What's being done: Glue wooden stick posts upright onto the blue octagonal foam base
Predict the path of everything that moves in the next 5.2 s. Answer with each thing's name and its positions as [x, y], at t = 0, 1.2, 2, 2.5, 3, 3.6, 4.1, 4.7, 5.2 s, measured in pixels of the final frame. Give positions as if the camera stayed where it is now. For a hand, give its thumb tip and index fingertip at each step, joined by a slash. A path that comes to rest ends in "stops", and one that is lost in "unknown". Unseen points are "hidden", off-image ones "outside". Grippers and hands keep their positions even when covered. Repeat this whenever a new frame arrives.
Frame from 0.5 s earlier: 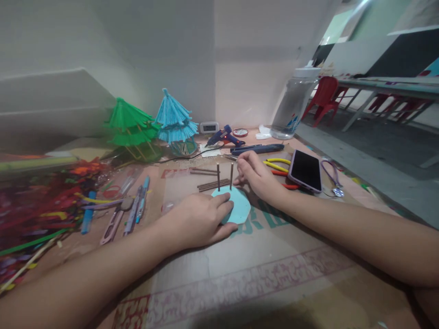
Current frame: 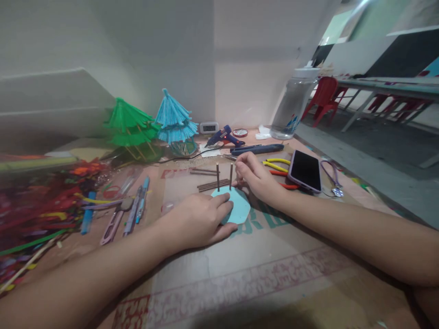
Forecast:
smartphone in purple case: [305, 170] [305, 170] [305, 170] [305, 170] [306, 166] [312, 161] [277, 175] [289, 190] [282, 189]
left hand: [236, 228]/[228, 210] [235, 227]/[227, 212] [220, 185]/[220, 183] [224, 188]/[221, 179] [225, 190]/[222, 179] [225, 190]/[222, 179] [225, 190]/[222, 179] [224, 190]/[223, 181] [225, 191]/[225, 182]
right hand: [236, 162]/[237, 166] [225, 178]/[228, 180] [224, 180]/[224, 179] [262, 123]/[260, 115] [295, 176]/[295, 159] [311, 171]/[323, 155] [275, 193]/[281, 164] [306, 185]/[290, 182] [279, 227]/[282, 170]

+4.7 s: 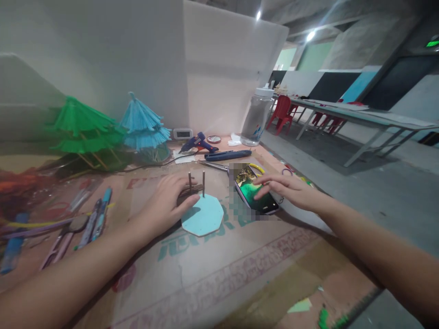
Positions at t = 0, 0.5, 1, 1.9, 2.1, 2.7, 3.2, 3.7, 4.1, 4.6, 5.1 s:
smartphone in purple case: [254, 190] [249, 190] [254, 185] [284, 171] [286, 172] [284, 178] stops
left hand: [198, 195]/[197, 186] [198, 196]/[199, 187] [198, 197]/[198, 186] [199, 198]/[199, 185] [199, 198]/[199, 186] [196, 193]/[196, 186] [194, 190]/[194, 188] [193, 190]/[191, 191] [195, 191]/[192, 193] [208, 236]/[201, 231] [185, 231]/[202, 224]
right hand: [267, 185]/[255, 184] [248, 224]/[248, 174] [262, 202]/[257, 164] [287, 184]/[295, 162] [288, 185]/[297, 163] [215, 187]/[218, 180] [203, 186]/[201, 180] [203, 188]/[203, 191] [207, 186]/[200, 166] [220, 170]/[214, 159] [215, 179]/[212, 174]

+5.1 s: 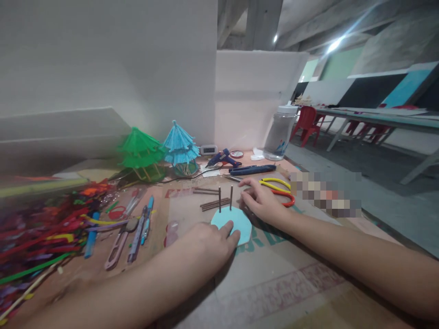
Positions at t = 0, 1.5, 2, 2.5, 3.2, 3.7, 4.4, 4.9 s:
blue hot glue gun: [222, 157] [222, 157] [222, 157] [220, 157] [238, 139] [237, 161] [235, 164] [234, 169]
brown wooden stick: [205, 189] [205, 189] [205, 189] [205, 189] [205, 189] [205, 189] [208, 192] [196, 177]
left hand: [215, 243]/[230, 238] [229, 249]/[235, 231] [227, 256]/[237, 236] [231, 247]/[231, 245] [196, 207]/[187, 221] [199, 194]/[203, 194] [198, 194]/[197, 197] [190, 182]/[193, 179]
right hand: [241, 194]/[239, 188] [271, 192]/[258, 184] [241, 171]/[236, 158] [222, 165]/[225, 162] [230, 151]/[227, 151] [229, 167]/[227, 175] [228, 169]/[228, 178] [229, 175]/[230, 186]

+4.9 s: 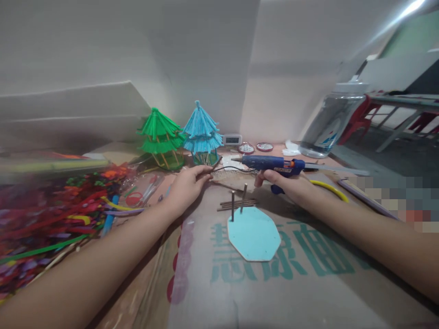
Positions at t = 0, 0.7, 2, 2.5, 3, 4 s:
blue hot glue gun: [273, 164] [271, 173] [270, 171] [270, 170] [270, 169] [251, 137]
right hand: [262, 171]/[260, 185] [257, 178]/[268, 197] [257, 177]/[276, 195] unknown

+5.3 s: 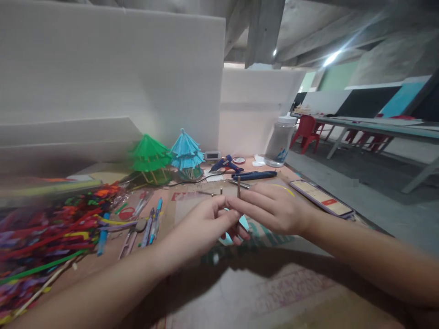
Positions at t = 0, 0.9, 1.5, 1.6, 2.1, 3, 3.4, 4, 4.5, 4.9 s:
brown wooden stick: [239, 187] [235, 195] [233, 197] stops
left hand: [246, 210]/[242, 220] [236, 248]/[237, 244] [234, 250]/[238, 241] [234, 250]/[237, 241] [236, 247]/[235, 241] [236, 248]/[237, 240] stops
right hand: [245, 214]/[229, 205] [231, 192]/[235, 198] [229, 194]/[234, 199] [229, 194]/[234, 199] [229, 194]/[233, 200] [228, 196]/[232, 201] [230, 197]/[228, 188] [231, 193]/[228, 190] [228, 196]/[232, 204] [227, 198]/[230, 203]

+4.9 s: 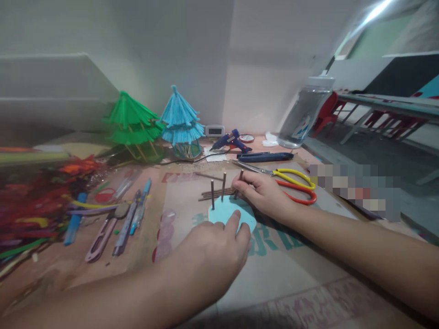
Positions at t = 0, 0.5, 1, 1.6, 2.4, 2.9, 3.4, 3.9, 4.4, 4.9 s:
right hand: [232, 183]/[234, 189] [246, 178]/[242, 167] [237, 180]/[235, 184] [235, 181]/[238, 191] [236, 183]/[233, 174] [249, 177]/[241, 162] [240, 180]/[234, 173] [235, 182]/[238, 191] stops

